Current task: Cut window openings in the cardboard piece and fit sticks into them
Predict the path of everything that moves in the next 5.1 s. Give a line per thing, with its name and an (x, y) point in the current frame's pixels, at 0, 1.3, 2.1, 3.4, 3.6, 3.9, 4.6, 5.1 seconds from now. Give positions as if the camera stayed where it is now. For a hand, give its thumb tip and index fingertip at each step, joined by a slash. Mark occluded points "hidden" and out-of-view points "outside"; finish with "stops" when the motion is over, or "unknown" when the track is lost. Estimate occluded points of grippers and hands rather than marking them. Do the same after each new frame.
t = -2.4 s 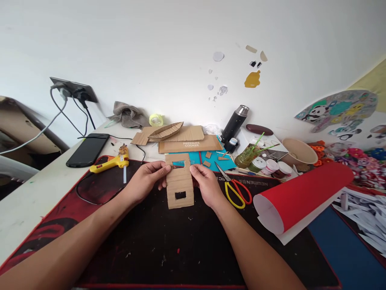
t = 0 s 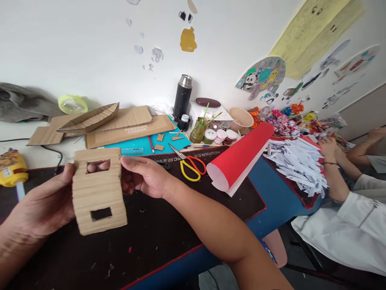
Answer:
cardboard piece with two windows: (100, 190) (102, 190) (110, 187) (103, 169) (103, 162) (107, 161) (107, 161) (104, 156)
left hand: (86, 158)/(105, 168) (76, 165)/(98, 170) (88, 165)/(108, 168) (80, 155)/(83, 156) (79, 157)/(77, 152) (83, 162)/(82, 157) (87, 162)/(91, 155) (77, 156)/(78, 152)
right hand: (120, 158)/(118, 171) (121, 159)/(113, 172) (116, 160)/(121, 170) (116, 160)/(123, 172) (122, 154)/(124, 165) (124, 152)/(125, 163) (126, 152)/(126, 165) (127, 150)/(132, 164)

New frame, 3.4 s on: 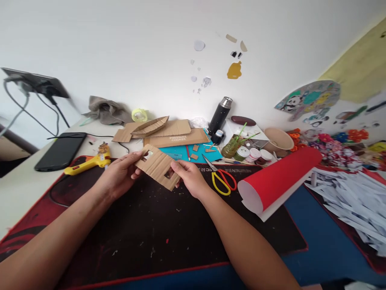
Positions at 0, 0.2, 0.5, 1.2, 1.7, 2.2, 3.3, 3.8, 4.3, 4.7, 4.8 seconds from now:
cardboard piece with two windows: (159, 167) (159, 161) (162, 161) (162, 161) (160, 157) (161, 159) (154, 160) (162, 182) stops
left hand: (146, 154)/(147, 154) (144, 154)/(144, 151) (145, 159)/(146, 155) (148, 159)/(151, 155) (143, 153)/(144, 151) (146, 156)/(144, 155) (151, 157)/(149, 151) (161, 174)/(157, 154) (157, 173)/(159, 163) (155, 172)/(160, 169) (154, 171)/(159, 168)
right hand: (172, 162)/(170, 172) (175, 158)/(171, 167) (178, 157)/(172, 165) (178, 157)/(173, 167) (179, 156)/(177, 167) (176, 157)/(174, 169) (167, 165)/(169, 173) (185, 155)/(184, 160) (210, 147)/(209, 149) stops

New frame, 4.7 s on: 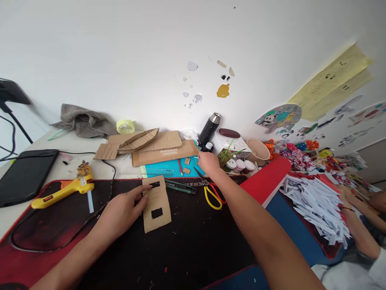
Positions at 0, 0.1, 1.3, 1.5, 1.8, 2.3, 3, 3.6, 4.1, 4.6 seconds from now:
cardboard piece with two windows: (156, 203) (156, 203) (158, 204) (159, 205) (160, 207) (160, 208) (159, 207) (162, 209) stops
thin pale stick: hidden hidden hidden hidden hidden hidden (177, 171) (169, 187) (162, 186) (157, 192)
left hand: (148, 194)/(151, 188) (147, 192)/(150, 186) (147, 193)/(147, 180) (150, 195)/(151, 186) (150, 196)/(152, 188) (149, 196)/(151, 189) (149, 194)/(151, 186) (160, 198)/(162, 196) (153, 193)/(151, 197) (152, 193)/(151, 197)
right hand: (200, 158)/(200, 159) (200, 158)/(199, 159) (167, 189)/(170, 189) (168, 187)/(169, 187) (195, 161)/(194, 162) (200, 159)/(198, 159) (176, 165)/(179, 169) (172, 180)/(174, 183) (170, 183)/(170, 186) (164, 188)/(165, 191)

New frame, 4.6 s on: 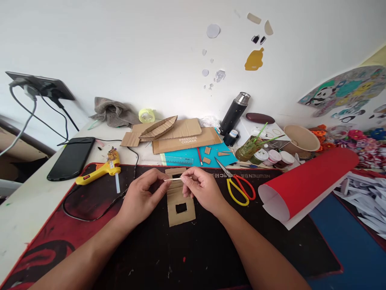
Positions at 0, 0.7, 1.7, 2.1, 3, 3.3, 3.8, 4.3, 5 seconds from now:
thin pale stick: (174, 180) (176, 178) (176, 171) (176, 170) (178, 175) (179, 172) (180, 173) (181, 174) (176, 176)
left hand: (170, 181)/(168, 185) (169, 178)/(166, 185) (165, 174)/(161, 181) (167, 174)/(163, 179) (171, 178)/(168, 181) (169, 176)/(167, 178) (169, 177)/(169, 182) (171, 179)/(172, 179) (169, 178)/(168, 176)
right hand: (182, 176)/(183, 180) (183, 177)/(184, 184) (202, 159)/(210, 177) (199, 161)/(202, 163) (189, 170)/(188, 175) (191, 168)/(190, 171) (192, 168)/(190, 171) (189, 171)/(187, 173) (185, 176)/(184, 179)

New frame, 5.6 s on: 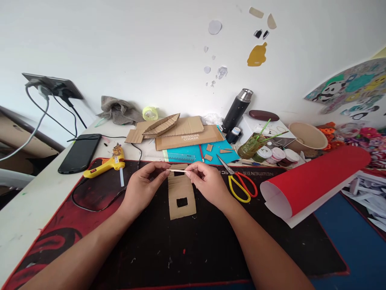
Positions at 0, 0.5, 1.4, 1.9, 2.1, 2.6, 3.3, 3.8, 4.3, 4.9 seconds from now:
thin pale stick: (177, 170) (179, 171) (177, 174) (183, 171) (179, 168) (181, 171) (179, 179) (153, 160) (163, 167) (186, 192)
left hand: (171, 170)/(169, 168) (170, 170)/(169, 170) (171, 171)/(168, 171) (173, 174)/(172, 175) (172, 171)/(170, 173) (174, 175)/(173, 175) (176, 180)/(178, 181) (157, 158)/(153, 161) (167, 170)/(166, 173) (183, 193)/(191, 190)
right hand: (187, 172)/(186, 173) (187, 173)/(186, 174) (184, 176)/(183, 179) (192, 163)/(188, 171) (193, 163)/(188, 170) (190, 167)/(188, 171) (182, 175)/(180, 179) (225, 146)/(219, 152) (196, 169)/(195, 164) (192, 173)/(196, 170)

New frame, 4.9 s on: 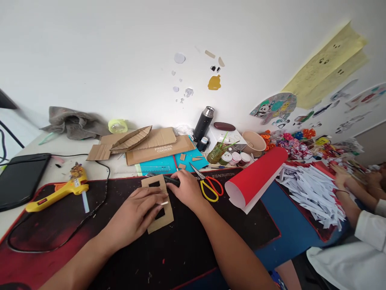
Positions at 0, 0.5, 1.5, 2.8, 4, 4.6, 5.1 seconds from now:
cardboard piece with two windows: (158, 204) (147, 207) (143, 205) stops
thin pale stick: (163, 203) (154, 195) (137, 179) (136, 177) (131, 175) (130, 178) (136, 180)
black and green utility knife: (173, 181) (165, 175) (165, 177) (154, 171) (159, 171) stops
left hand: (159, 205)/(167, 200) (152, 199)/(152, 201) (138, 184)/(140, 185) (137, 180)/(135, 184) (132, 177)/(135, 169) (134, 178)/(132, 171) (140, 181)/(136, 182)
right hand: (167, 184)/(171, 180) (168, 181)/(174, 177) (176, 173)/(177, 175) (165, 171)/(167, 173) (169, 168)/(170, 170) stops

